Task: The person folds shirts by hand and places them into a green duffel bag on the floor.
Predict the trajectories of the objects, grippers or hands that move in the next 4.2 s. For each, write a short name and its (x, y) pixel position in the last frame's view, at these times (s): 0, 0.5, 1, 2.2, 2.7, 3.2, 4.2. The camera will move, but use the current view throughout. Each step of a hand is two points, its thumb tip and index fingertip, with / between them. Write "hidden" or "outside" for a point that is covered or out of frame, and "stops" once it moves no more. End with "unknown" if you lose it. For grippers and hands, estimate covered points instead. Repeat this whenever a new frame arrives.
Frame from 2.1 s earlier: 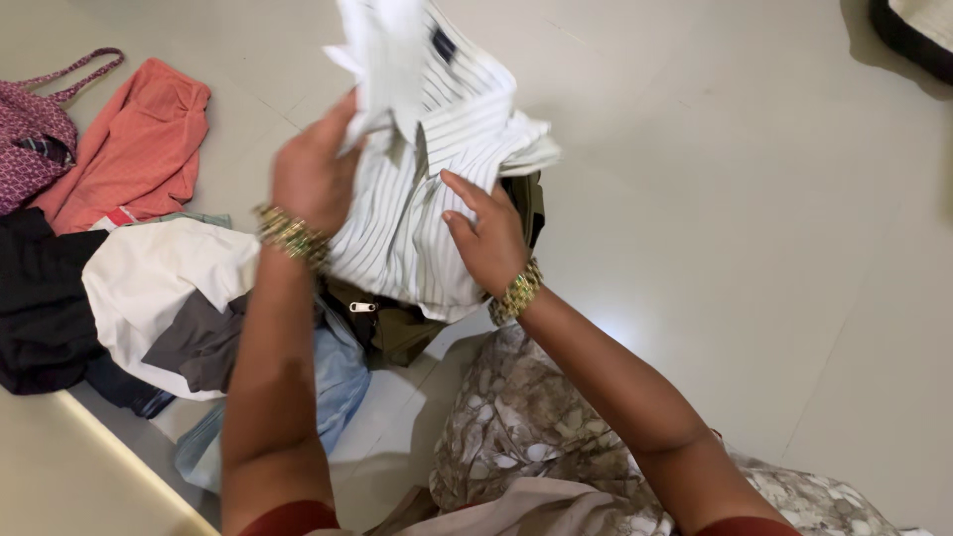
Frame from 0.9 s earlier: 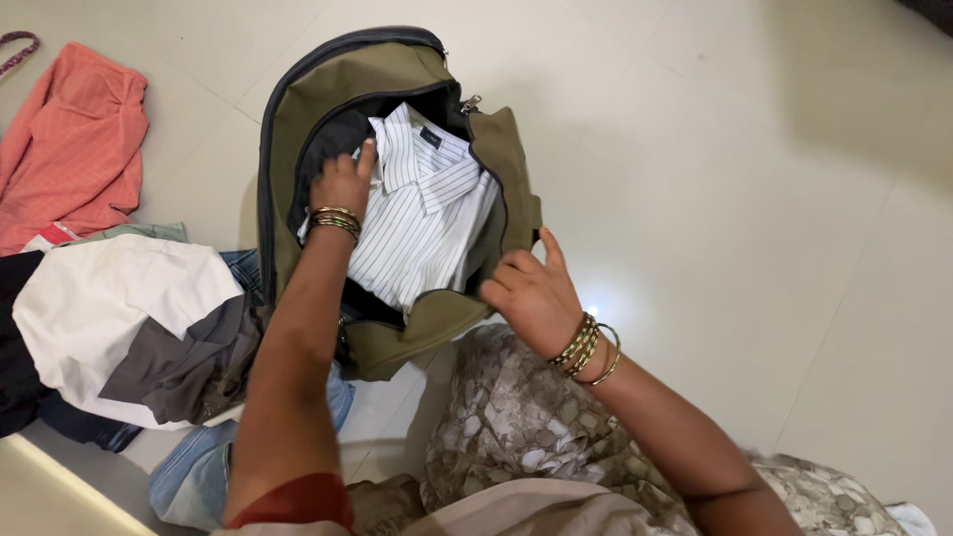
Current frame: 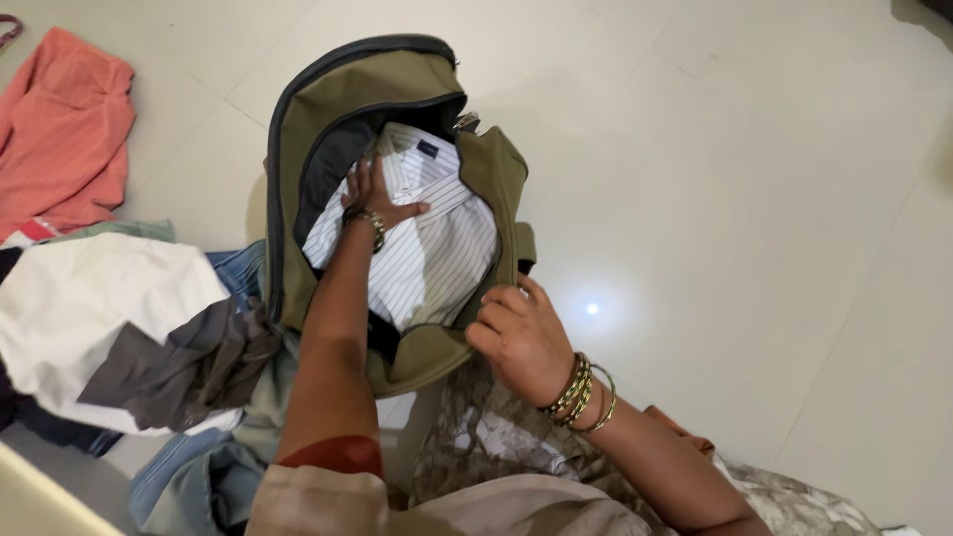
folded white pinstriped shirt: (414, 231) (390, 224) (379, 201) hidden hidden (329, 176) (329, 176)
olive green duffel bag: (399, 216) (373, 213) (366, 190) (344, 179) stops
white shirt with blue checks: hidden hidden outside outside outside outside (800, 289)
left hand: (427, 213)/(378, 155) (375, 312)/(342, 229) (389, 246)/(360, 205) (612, 364)/(608, 339) (612, 369)/(611, 336) (607, 355)/(602, 329) (646, 339)/(669, 312)
right hand: (484, 337)/(483, 336) (458, 342)/(447, 333) (530, 412)/(522, 360) outside outside outside (798, 355)/(827, 347)

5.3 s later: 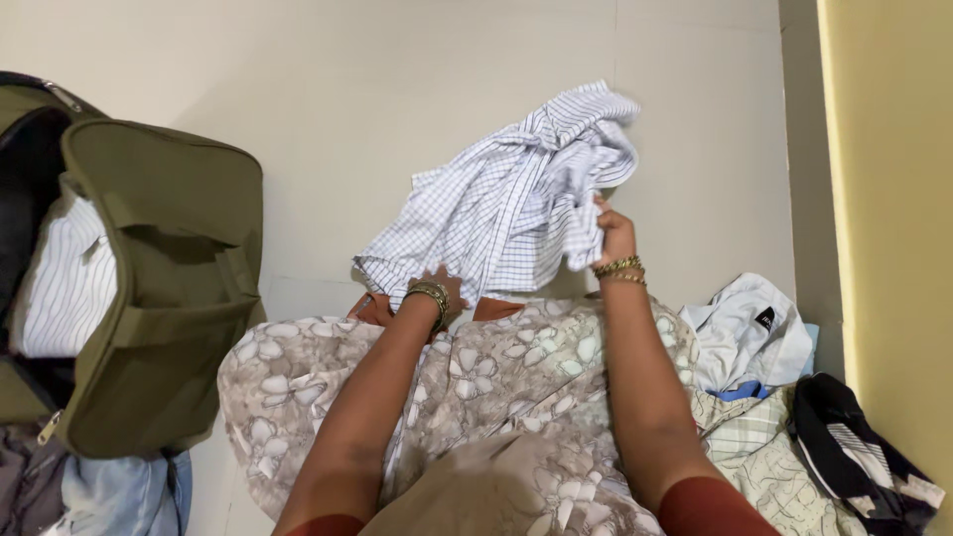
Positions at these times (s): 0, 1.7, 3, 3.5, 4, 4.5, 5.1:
white shirt with blue checks: (509, 201) (604, 214) (496, 225) (493, 228) (494, 236) (497, 234) (495, 228)
left hand: (465, 298)/(456, 275) (355, 51)/(343, 70) (475, 235)/(477, 211) (482, 230)/(478, 223) (476, 227)/(471, 228) (487, 217)/(483, 221) (484, 220)/(483, 220)
right hand: (600, 216)/(583, 191) (923, 124)/outside (494, 221)/(493, 218) (495, 224)/(494, 227) (491, 235)/(490, 241) (509, 217)/(519, 220) (493, 221)/(501, 221)

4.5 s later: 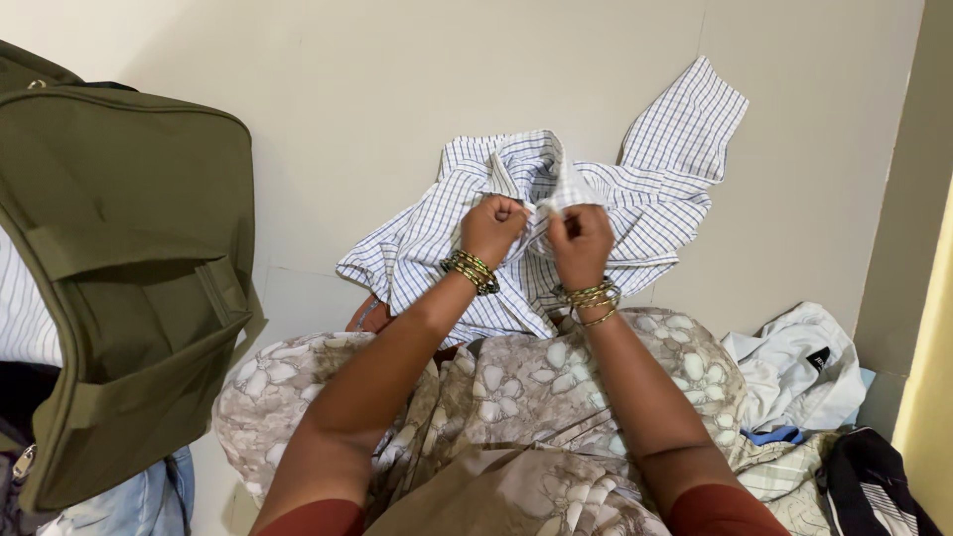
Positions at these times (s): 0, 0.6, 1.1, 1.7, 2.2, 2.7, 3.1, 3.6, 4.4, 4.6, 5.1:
left hand: (527, 211)/(521, 214) (523, 215)/(521, 214) (523, 216)/(525, 216) (520, 215)/(520, 212) (516, 209)/(515, 206) (531, 223)/(523, 216) (520, 217)/(515, 214) (515, 214)/(511, 211) (515, 217)/(503, 217) (518, 217)/(505, 213) (518, 200)/(507, 194)
right hand: (553, 215)/(565, 220) (536, 221)/(545, 222) (537, 219)/(546, 222) (533, 221)/(537, 221) (543, 221)/(533, 219) (533, 223)/(537, 221) (528, 226)/(533, 221) (528, 227)/(534, 223) (525, 231)/(525, 222) (534, 223)/(529, 218) (516, 241)/(545, 205)

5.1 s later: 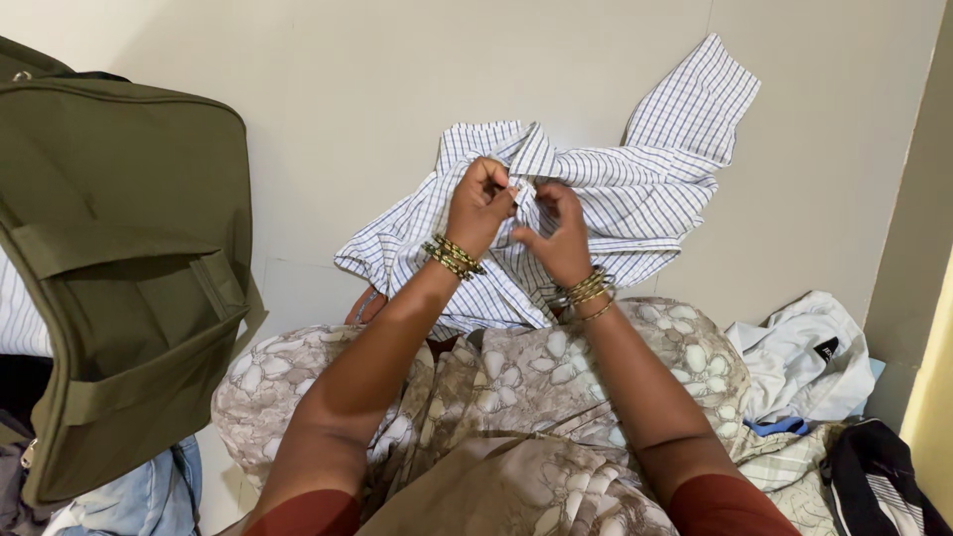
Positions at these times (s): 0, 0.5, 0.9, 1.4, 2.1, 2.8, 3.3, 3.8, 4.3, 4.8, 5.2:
white shirt with blue checks: (536, 220) (530, 197) (501, 197) (498, 207) (600, 203) (599, 199) (598, 192) stops
left hand: (515, 189)/(504, 182) (481, 193)/(458, 207) (359, 153)/(338, 162) (315, 165)/(310, 153) (462, 180)/(464, 178) (484, 202)/(485, 178) (490, 216)/(490, 205) (491, 228)/(484, 216) (492, 211)/(483, 210) (502, 192)/(508, 190) (510, 195)/(514, 191)
right hand: (515, 230)/(543, 193) (536, 219)/(558, 183) (509, 267)/(524, 217) (593, 253)/(596, 232) (669, 327)/(686, 276) (512, 239)/(495, 216) (517, 251)/(527, 251) (498, 220)/(500, 208) (529, 206)/(529, 204) (534, 192)/(527, 191) (530, 199)/(535, 195)

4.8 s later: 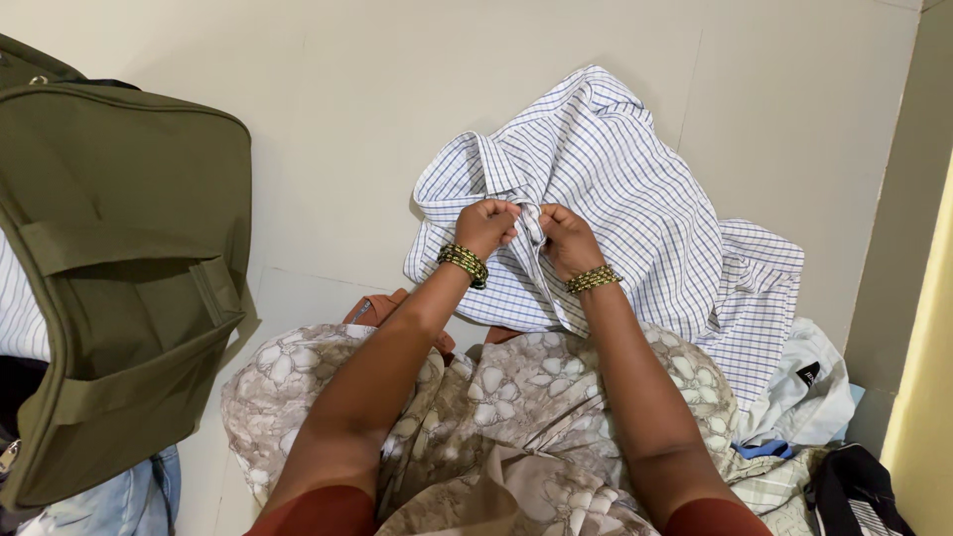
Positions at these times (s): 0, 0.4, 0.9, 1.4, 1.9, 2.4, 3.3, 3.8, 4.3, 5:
left hand: (512, 215)/(518, 212) (520, 218)/(523, 214) (524, 218)/(528, 213) (523, 215)/(525, 210) (524, 220)/(529, 217) (530, 214)/(525, 221) (525, 214)/(517, 215) (522, 212)/(511, 209) (530, 216)/(519, 211) (475, 165)/(465, 159)

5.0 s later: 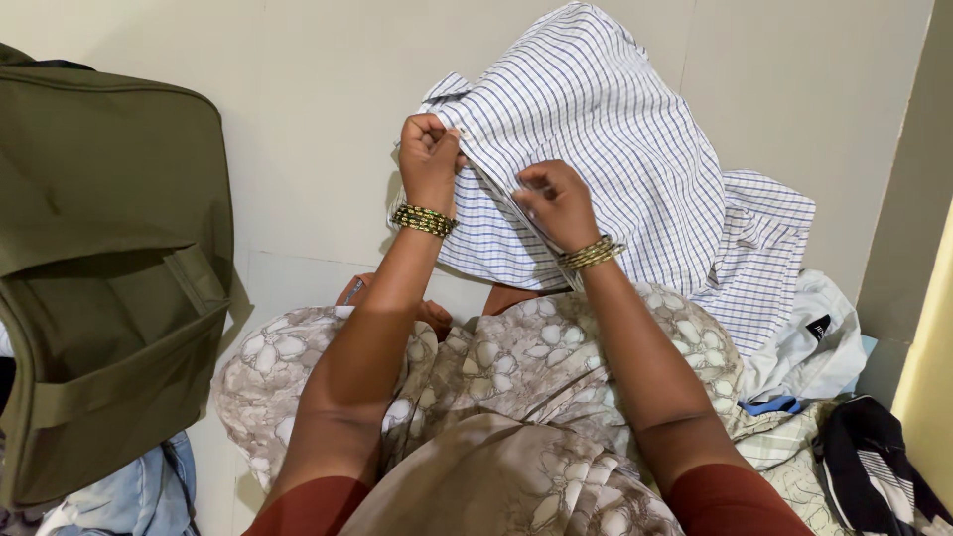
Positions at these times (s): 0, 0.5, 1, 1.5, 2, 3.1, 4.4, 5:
left hand: (455, 133)/(443, 127) (486, 177)/(488, 175) (495, 212)/(493, 199) (506, 216)/(498, 214) (501, 216)/(493, 216) (513, 192)/(508, 187) (529, 190)/(523, 170) (527, 187)/(528, 181)
right hand: (518, 195)/(524, 177) (510, 216)/(510, 188) (514, 202)/(503, 179) (530, 181)/(532, 174) (563, 165)/(562, 161) (549, 171)/(549, 164) (544, 185)/(542, 187) (554, 173)/(556, 177)

